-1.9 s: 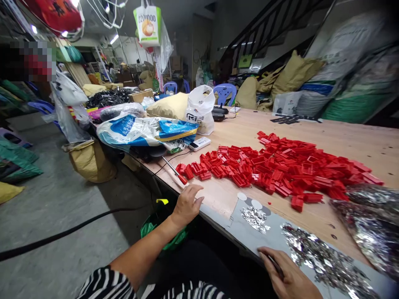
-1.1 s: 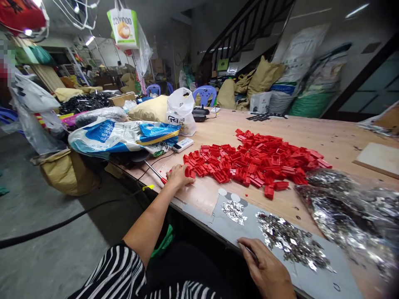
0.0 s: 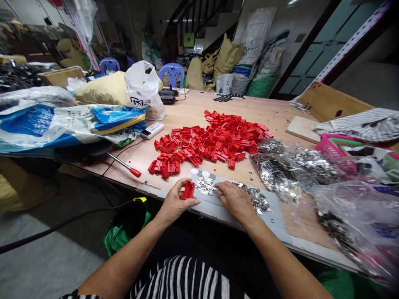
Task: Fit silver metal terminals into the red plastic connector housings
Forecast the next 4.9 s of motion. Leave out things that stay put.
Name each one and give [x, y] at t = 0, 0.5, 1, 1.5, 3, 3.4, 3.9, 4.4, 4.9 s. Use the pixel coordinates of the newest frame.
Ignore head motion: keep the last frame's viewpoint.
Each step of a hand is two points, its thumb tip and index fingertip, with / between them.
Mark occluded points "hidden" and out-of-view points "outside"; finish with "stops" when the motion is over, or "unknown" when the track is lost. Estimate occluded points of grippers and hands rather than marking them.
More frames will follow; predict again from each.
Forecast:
red plastic connector housing: [188, 191] [192, 202] [193, 203] [197, 207] [199, 213] [201, 214] [201, 209] [204, 215] [205, 216]
small yellow-handled screwdriver: [219, 190] [219, 191] [218, 191] [220, 205] hidden [234, 200] [231, 204] [219, 217] [228, 215]
left hand: [199, 200]/[191, 180] [205, 216]/[192, 194] [203, 214]/[196, 197] [201, 212]/[200, 199] [204, 218]/[203, 206] [206, 220]/[205, 205] [208, 215]/[204, 202] [209, 219]/[209, 208] [211, 222]/[209, 211]
right hand: [219, 191]/[214, 187] [218, 189]/[217, 190] [220, 191]/[215, 191] [212, 201]/[213, 204] [233, 193]/[230, 193] [231, 200]/[231, 200] [225, 202]/[223, 203] [213, 214]/[210, 215] [218, 214]/[215, 210]

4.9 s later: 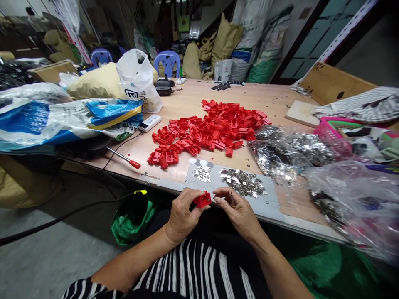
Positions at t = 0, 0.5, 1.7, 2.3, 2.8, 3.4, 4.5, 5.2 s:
red plastic connector housing: [203, 200] [209, 208] [194, 189] [197, 182] [203, 182] [206, 186] [200, 187] [199, 187]
small yellow-handled screwdriver: [224, 199] [229, 203] [211, 177] [218, 180] [220, 191] [228, 192] [212, 194] [212, 193]
left hand: [208, 205]/[206, 195] [215, 213]/[215, 201] [199, 192]/[194, 183] [201, 185]/[197, 173] [206, 186]/[203, 171] [209, 190]/[207, 175] [205, 193]/[208, 181] [204, 194]/[207, 182]
right hand: [215, 197]/[213, 195] [214, 204]/[219, 203] [210, 178]/[207, 177] [213, 179]/[211, 179] [216, 189]/[209, 191] [220, 195]/[220, 189] [212, 194]/[207, 194] [212, 195]/[206, 194]

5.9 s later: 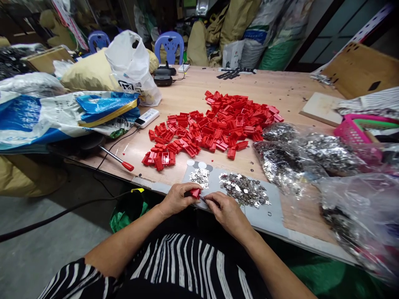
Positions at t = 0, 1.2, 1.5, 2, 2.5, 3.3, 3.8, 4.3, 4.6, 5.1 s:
red plastic connector housing: [195, 194] [198, 195] [192, 194] [198, 203] [200, 210] [173, 184] stops
red plastic connector housing: hidden hidden hidden hidden hidden hidden hidden hidden [185, 181] [197, 193]
small yellow-handled screwdriver: [209, 200] [208, 199] [208, 199] [212, 203] [214, 203] [223, 183] [230, 190] [221, 189] [214, 189] [223, 190]
left hand: [200, 200]/[203, 189] [198, 200]/[204, 190] [201, 199]/[199, 188] [196, 192]/[201, 195] [198, 198]/[198, 200] [169, 174]/[169, 169] [163, 166]/[159, 153] unknown
right hand: [208, 200]/[202, 200] [204, 200]/[201, 202] [208, 202]/[203, 199] [207, 209]/[200, 194] [211, 204]/[202, 202] [226, 185]/[223, 182] [223, 188]/[221, 190] [220, 192]/[217, 188] [214, 191]/[212, 191] [216, 191]/[217, 194]

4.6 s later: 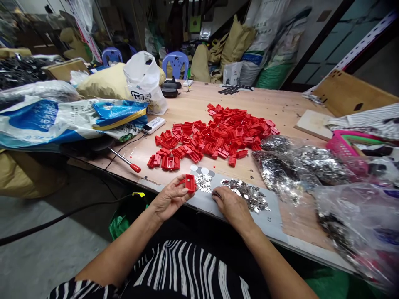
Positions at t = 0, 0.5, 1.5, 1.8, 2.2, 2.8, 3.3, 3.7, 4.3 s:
red plastic connector housing: [190, 184] [201, 195] [202, 207] [202, 208] [202, 205] [203, 206] [203, 208] [205, 214] [206, 215]
small yellow-handled screwdriver: [216, 194] [225, 194] [219, 208] [220, 208] [222, 208] [221, 207] [225, 204] [223, 208] [219, 209]
left hand: [189, 190]/[188, 176] [201, 203]/[200, 185] [207, 210]/[210, 202] [205, 211]/[208, 202] [204, 208]/[208, 200] [204, 209]/[208, 202] [207, 211]/[208, 203] [208, 215]/[213, 208] [210, 226]/[205, 210]
right hand: [216, 195]/[214, 196] [219, 194]/[219, 197] [213, 206]/[209, 207] [212, 205]/[209, 206] [213, 203]/[213, 208] [213, 204]/[215, 211] [213, 202]/[216, 206] [210, 208]/[217, 209] [214, 214]/[211, 212]

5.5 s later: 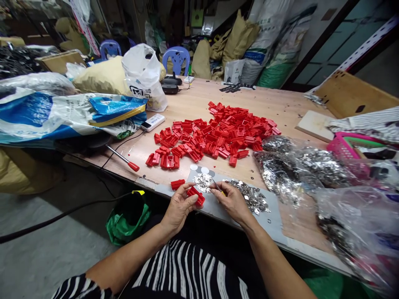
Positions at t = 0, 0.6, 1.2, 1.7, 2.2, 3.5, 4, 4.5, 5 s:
red plastic connector housing: [178, 184] [178, 184] [178, 184] [178, 184] [178, 184] [178, 184] [180, 183] [149, 178] hidden
red plastic connector housing: [196, 196] [200, 198] [196, 199] [199, 199] [199, 200] [200, 204] [189, 188] [151, 185] hidden
small yellow-handled screwdriver: [218, 189] [218, 207] [214, 205] [212, 207] [212, 208] [213, 206] [213, 201] [212, 206] [213, 206]
left hand: [197, 195]/[195, 184] [201, 198]/[201, 185] [203, 207]/[202, 194] [203, 205]/[207, 194] [202, 205]/[206, 195] [197, 195]/[201, 198] [189, 192]/[189, 192] [151, 191]/[152, 190] [140, 199]/[139, 190]
right hand: [212, 189]/[210, 189] [209, 207]/[205, 208] [213, 207]/[206, 199] [212, 208]/[206, 206] [211, 208]/[206, 208] [212, 210]/[203, 198] [217, 205]/[208, 200] [213, 207]/[205, 203] [213, 207]/[206, 203]

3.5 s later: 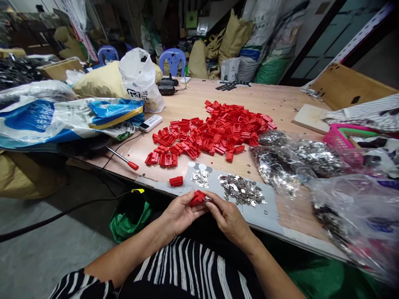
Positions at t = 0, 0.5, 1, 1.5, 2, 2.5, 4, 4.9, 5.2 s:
red plastic connector housing: [176, 181] [178, 180] [149, 176] hidden hidden hidden hidden hidden hidden
red plastic connector housing: [198, 199] [187, 183] [151, 182] hidden hidden hidden hidden hidden hidden
red plastic connector housing: hidden hidden hidden hidden hidden [165, 167] [206, 199] [205, 204] [206, 204]
small yellow-handled screwdriver: [209, 199] [210, 195] [209, 200] [210, 200] [253, 203] [233, 196] [226, 199] [220, 202] [219, 202]
left hand: [195, 190]/[199, 193] [187, 188]/[187, 188] [151, 188]/[152, 188] [140, 197]/[140, 188] [168, 167]/[169, 162] [174, 168]/[170, 167] [204, 195]/[206, 192] [204, 196]/[208, 199] [205, 197]/[209, 196]
right hand: [208, 203]/[200, 192] [214, 198]/[206, 194] [210, 200]/[203, 197] [211, 200]/[204, 198] [246, 200]/[245, 201] [230, 196]/[230, 196] [218, 197]/[216, 198] [215, 201]/[212, 205] [218, 202]/[213, 205]

